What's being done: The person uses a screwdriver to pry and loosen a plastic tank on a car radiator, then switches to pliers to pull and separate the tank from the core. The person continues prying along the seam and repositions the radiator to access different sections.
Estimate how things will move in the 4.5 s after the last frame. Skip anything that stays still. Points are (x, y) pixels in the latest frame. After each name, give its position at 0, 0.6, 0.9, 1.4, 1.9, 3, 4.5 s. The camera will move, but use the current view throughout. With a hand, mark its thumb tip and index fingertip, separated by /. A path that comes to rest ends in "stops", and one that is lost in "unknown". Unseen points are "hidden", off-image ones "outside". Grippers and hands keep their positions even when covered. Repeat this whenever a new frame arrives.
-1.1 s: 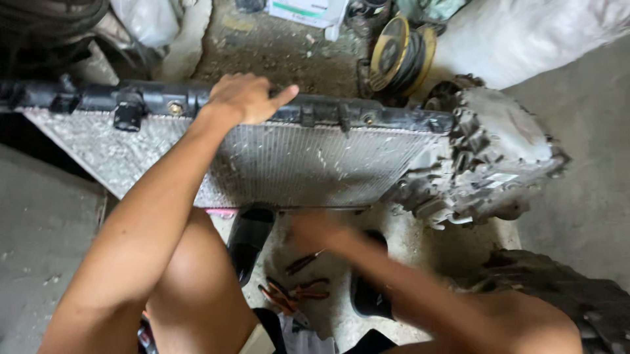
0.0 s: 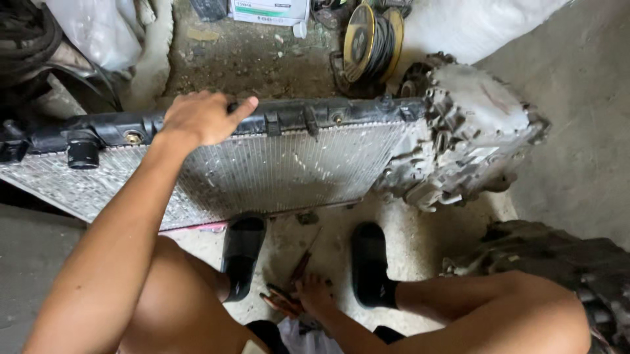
orange-handled long-nose pliers: (307, 285) (295, 289) (322, 256) (378, 185) (401, 162) (405, 156) (402, 161)
car radiator with black plastic tank: (226, 162) (219, 164) (220, 164) (225, 166) (220, 167) (211, 170) (213, 169)
left hand: (256, 100)/(222, 119) (254, 104)/(226, 122) (256, 102)/(230, 119) (288, 95)/(252, 133) (302, 106)/(264, 133) (312, 105)/(279, 133) (373, 121)/(347, 113)
right hand: (285, 290)/(290, 269) (300, 286)/(306, 267) (292, 285)/(300, 276) (404, 217)/(376, 194) (450, 185)/(415, 172) (443, 178)/(421, 162) (406, 155)/(405, 179)

